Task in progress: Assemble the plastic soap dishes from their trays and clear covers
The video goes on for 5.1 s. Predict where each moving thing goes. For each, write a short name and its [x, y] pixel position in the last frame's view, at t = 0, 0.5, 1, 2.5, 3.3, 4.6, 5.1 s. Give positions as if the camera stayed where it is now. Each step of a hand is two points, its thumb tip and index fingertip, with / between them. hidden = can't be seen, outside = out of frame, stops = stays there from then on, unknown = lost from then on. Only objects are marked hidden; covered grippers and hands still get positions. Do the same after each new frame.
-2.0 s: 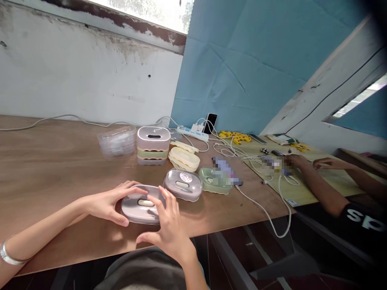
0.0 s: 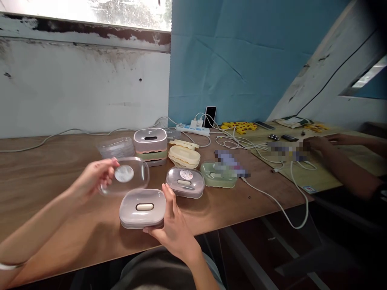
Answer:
clear cover with round sticker: [124, 176] [142, 206] [145, 206] [144, 208] [140, 210] stops
left hand: [120, 162]/[117, 167] [140, 186]/[136, 189] [145, 221]/[152, 188] [134, 228]/[152, 193] [132, 228]/[148, 191] [123, 231]/[148, 201] [120, 234]/[143, 204]
right hand: [147, 230]/[162, 186] [146, 232]/[160, 186] [145, 231]/[155, 196] [150, 227]/[160, 198] [152, 230]/[159, 191] stops

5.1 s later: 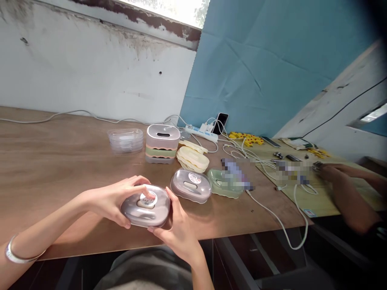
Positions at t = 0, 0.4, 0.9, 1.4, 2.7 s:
lilac soap dish with cream base: [146, 209] [146, 207] [144, 188] [150, 205] [153, 208]
clear cover with round sticker: [146, 204] [146, 202] [144, 183] hidden hidden
mauve soap dish with clear cover: [191, 186] [191, 186] [186, 192] [156, 189] [155, 189]
green soap dish with clear cover: [225, 184] [225, 184] [225, 184] [225, 184] [210, 188]
left hand: [125, 226]/[151, 200] [125, 220]/[155, 190] [136, 201]/[148, 166] [139, 217]/[141, 157] [143, 207]/[145, 163]
right hand: [151, 227]/[166, 188] [187, 197]/[197, 178] [184, 203]/[198, 184] [156, 206]/[175, 175] [212, 201]/[223, 185]

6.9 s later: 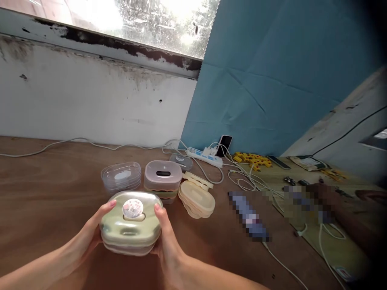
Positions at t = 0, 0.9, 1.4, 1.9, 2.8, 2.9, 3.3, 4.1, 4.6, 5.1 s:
lilac soap dish with cream base: [130, 250] [157, 140] [154, 159] stops
mauve soap dish with clear cover: [130, 242] [157, 134] [154, 155] stops
green soap dish with clear cover: [131, 220] [157, 119] [155, 145] stops
pale pink slotted tray: [163, 172] [163, 172] [163, 172] [163, 172] [166, 174] [166, 173] [165, 169] [158, 246] [154, 243] [146, 223]
lilac slotted tray: [162, 185] [162, 185] [162, 185] [162, 185] [165, 184] [164, 184] [164, 180] [158, 257] [155, 261] [153, 251]
cream soap dish base: [197, 197] [197, 197] [197, 197] [197, 197] [197, 197] [198, 202] [200, 233] outside stops
left hand: [119, 199]/[128, 201] [147, 107]/[153, 116] [150, 134]/[154, 145] [143, 133]/[144, 139] [162, 184]/[162, 158] [164, 185]/[160, 155] [164, 179]/[154, 154] [150, 254]/[148, 226] [145, 249]/[141, 224] [137, 234]/[133, 212]

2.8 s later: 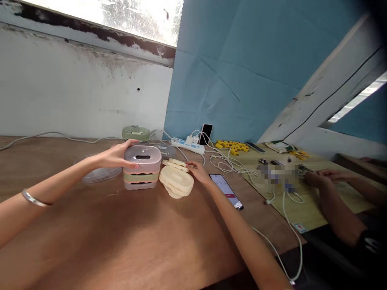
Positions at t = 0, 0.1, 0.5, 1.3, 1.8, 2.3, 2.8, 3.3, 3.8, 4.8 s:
pale pink slotted tray: [143, 156] [142, 155] [138, 149] [130, 220] [126, 217] [120, 201] [125, 223] [176, 224] [207, 211] [208, 213]
lilac slotted tray: [143, 167] [142, 167] [139, 160] [131, 229] [131, 236] [129, 228] [122, 254] [129, 235] [130, 225] [136, 228]
cream soap dish base: [177, 180] [176, 182] [168, 197] [121, 268] [121, 268] [121, 268] [125, 263] [128, 259] [132, 249] [142, 250]
left hand: [139, 165]/[140, 142] [139, 165]/[137, 139] [137, 157]/[128, 136] [120, 224]/[122, 203] [116, 221]/[115, 202] [108, 209]/[107, 193] [118, 235]/[116, 205] [127, 268]/[136, 216] [129, 240]/[127, 204] [130, 248]/[145, 223]

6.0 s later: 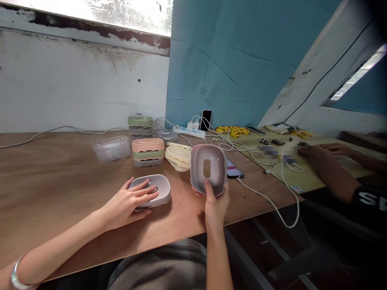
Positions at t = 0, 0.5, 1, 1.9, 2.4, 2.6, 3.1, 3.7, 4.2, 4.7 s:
lilac slotted tray: [151, 190] [131, 194] stops
cream soap dish base: [157, 205] [139, 194] [139, 194] [139, 194] hidden hidden hidden hidden hidden hidden
clear cover with round sticker: hidden [113, 146] [113, 146] [129, 149] [137, 181] [136, 187] [134, 189] [131, 188] [127, 187] [126, 187]
left hand: [147, 208]/[159, 195] [139, 186]/[141, 184] [97, 152]/[93, 142] [106, 153]/[109, 160] [122, 167]/[120, 176] [127, 171]/[117, 182] [128, 172]/[131, 173] [131, 188]/[128, 176] [125, 187]/[125, 173] [130, 190]/[131, 169]

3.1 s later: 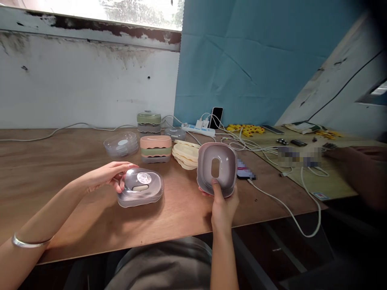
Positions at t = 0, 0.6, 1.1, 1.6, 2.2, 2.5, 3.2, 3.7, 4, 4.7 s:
pale pink slotted tray: [216, 168] [216, 169] [216, 169] [216, 170] [216, 170] [216, 170] [216, 170] [216, 170] [214, 169] [183, 171]
lilac slotted tray: [140, 192] [140, 192] [140, 192] [140, 192] [140, 192] [140, 192] [140, 192] [140, 192] [147, 187] [140, 180]
clear cover with round sticker: [141, 184] [139, 183] [134, 182] [133, 182] [131, 179] [136, 179] [131, 181] [133, 180] [142, 182] [139, 174]
left hand: [136, 168]/[139, 169] [139, 183]/[136, 171] [133, 181]/[133, 168] [137, 185]/[139, 164] [132, 192]/[141, 162] [141, 191]/[144, 164] [133, 193]/[140, 168] [133, 194]/[141, 170] [142, 196]/[152, 170] [134, 188]/[146, 167]
right hand: [214, 179]/[221, 173] [213, 178]/[222, 171] [211, 178]/[223, 169] [210, 177]/[220, 172] [210, 178]/[220, 172] [210, 177]/[220, 172] [210, 177]/[220, 172] [210, 177]/[219, 172] [209, 178]/[217, 173] [188, 186]/[193, 183]

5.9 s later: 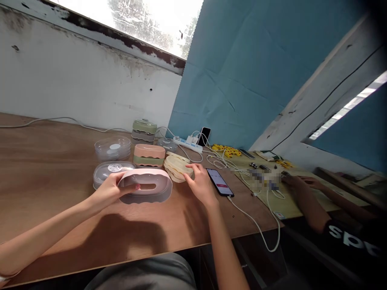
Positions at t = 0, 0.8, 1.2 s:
pale pink slotted tray: [145, 185] [136, 170] [147, 187]
cream soap dish base: [178, 165] [174, 183] [150, 216]
cream soap dish base: hidden [161, 191] [172, 185]
left hand: [142, 184]/[140, 180] [135, 173]/[132, 165] [144, 191]/[135, 187]
right hand: [186, 174]/[185, 167] [181, 204]/[183, 203] [162, 237]/[173, 203]

